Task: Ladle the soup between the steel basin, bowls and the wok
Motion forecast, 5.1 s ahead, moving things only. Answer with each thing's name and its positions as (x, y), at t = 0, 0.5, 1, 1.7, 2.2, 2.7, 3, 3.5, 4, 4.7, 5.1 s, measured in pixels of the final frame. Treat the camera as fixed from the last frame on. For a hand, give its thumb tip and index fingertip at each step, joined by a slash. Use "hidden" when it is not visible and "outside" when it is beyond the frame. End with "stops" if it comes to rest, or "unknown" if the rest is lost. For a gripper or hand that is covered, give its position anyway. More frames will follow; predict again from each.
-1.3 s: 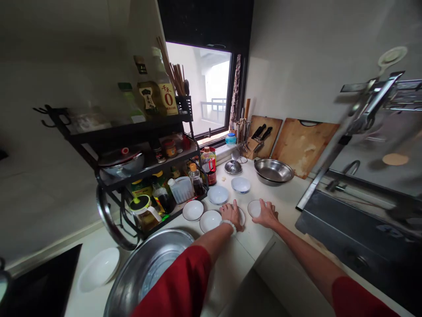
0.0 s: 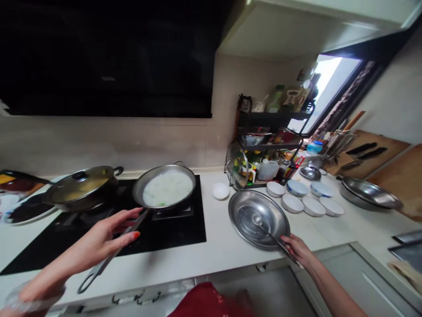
wide steel basin: (258, 218) (226, 217) (222, 208) stops
long-handled steel ladle: (274, 238) (237, 240) (230, 229) (227, 218) (222, 220) (230, 212) (226, 209) (200, 188) (195, 190) (196, 191) (200, 189)
left hand: (138, 234)/(144, 210) (112, 239)/(121, 229) (128, 231)/(136, 229) (131, 230)/(140, 227) (159, 242)/(168, 240) (143, 231)/(156, 228) (133, 227)/(146, 223) (138, 229)/(145, 225) (141, 229)/(147, 225) stops
right hand: (278, 235)/(283, 235) (242, 232)/(252, 234) (239, 237)/(243, 232) (231, 224)/(233, 224) (224, 230)/(224, 229) (235, 215)/(239, 213) (233, 211)/(232, 209) (205, 191)/(205, 188) (202, 188)/(202, 188) (205, 188)/(205, 188) (214, 187)/(214, 187)

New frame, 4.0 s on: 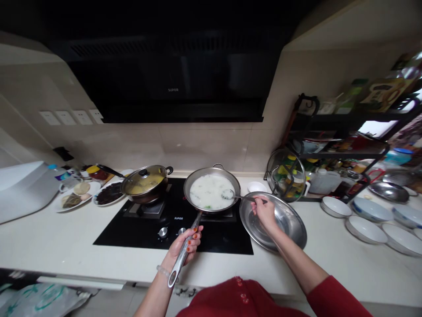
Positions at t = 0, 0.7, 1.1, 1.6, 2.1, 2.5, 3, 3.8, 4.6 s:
long-handled steel ladle: (243, 198) (246, 199) (252, 198) (285, 220) (288, 227) (254, 199) (243, 199) (256, 196) (286, 228)
right hand: (253, 197)/(252, 197) (259, 199)/(258, 198) (272, 200)/(271, 199) (299, 224)/(297, 223) (301, 237)/(298, 233) (269, 204)/(265, 202) (254, 197)/(253, 197) (274, 198)/(272, 197) (300, 249)/(291, 239)

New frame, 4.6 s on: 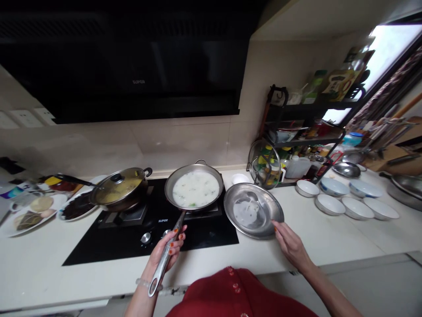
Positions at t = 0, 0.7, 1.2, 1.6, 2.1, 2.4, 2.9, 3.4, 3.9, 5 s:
long-handled steel ladle: (266, 214) (247, 193) (225, 193) (227, 191) (236, 187) (263, 198) (265, 213) (246, 196) (224, 193) (248, 190)
right hand: (277, 231)/(270, 224) (263, 196)/(261, 195) (233, 190)/(230, 190) (239, 188)/(239, 188) (252, 185)/(252, 185) (278, 197)/(277, 197) (274, 237)/(269, 229) (261, 199)/(258, 198) (234, 190)/(231, 190) (264, 190)/(266, 190)

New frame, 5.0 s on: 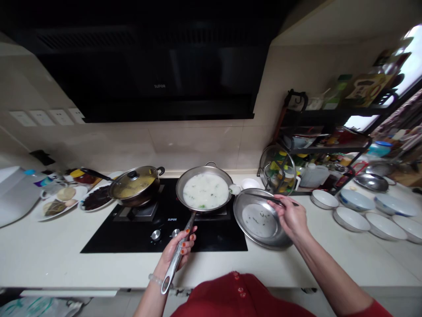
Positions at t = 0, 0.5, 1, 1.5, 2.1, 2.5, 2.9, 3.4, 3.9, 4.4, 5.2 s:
long-handled steel ladle: (261, 196) (278, 222) (279, 212) (233, 195) (237, 196) (254, 196) (279, 219) (280, 220) (232, 196) (235, 196) (262, 196)
right hand: (279, 197)/(280, 197) (291, 236)/(285, 230) (295, 217)/(294, 217) (239, 197)/(236, 196) (252, 192)/(252, 193) (273, 195)/(274, 196) (292, 224)/(289, 221) (293, 227)/(289, 223) (240, 198)/(236, 197) (248, 193)/(247, 194) (281, 198)/(281, 198)

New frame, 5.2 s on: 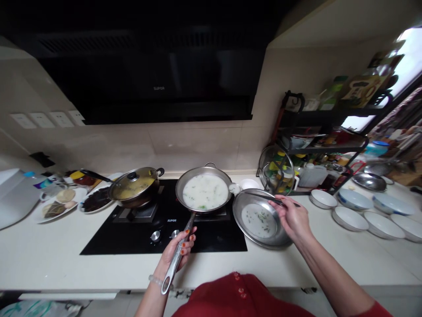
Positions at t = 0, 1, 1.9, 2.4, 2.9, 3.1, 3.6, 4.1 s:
long-handled steel ladle: (261, 196) (255, 197) (238, 196) (250, 197) (274, 221) (268, 223) (239, 196) (234, 197)
right hand: (279, 198)/(279, 198) (270, 201)/(266, 199) (251, 193)/(251, 193) (267, 196)/(268, 196) (284, 230)/(279, 225) (279, 245)/(273, 238) (249, 200)/(245, 198) (245, 193)/(245, 194)

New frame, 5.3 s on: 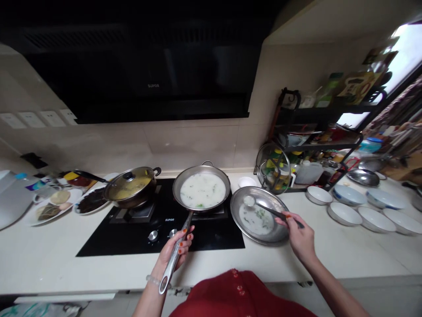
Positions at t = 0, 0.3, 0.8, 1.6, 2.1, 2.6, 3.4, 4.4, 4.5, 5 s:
long-handled steel ladle: (272, 212) (266, 220) (250, 195) (233, 194) (237, 194) (270, 205) (263, 201) (229, 197) (230, 197) (256, 198)
right hand: (286, 215)/(283, 214) (278, 246)/(272, 239) (266, 196)/(262, 196) (244, 190)/(244, 190) (252, 191)/(253, 191) (286, 205)/(286, 205) (279, 206)/(274, 204) (241, 192)/(243, 192) (243, 193)/(244, 193) (273, 198)/(274, 199)

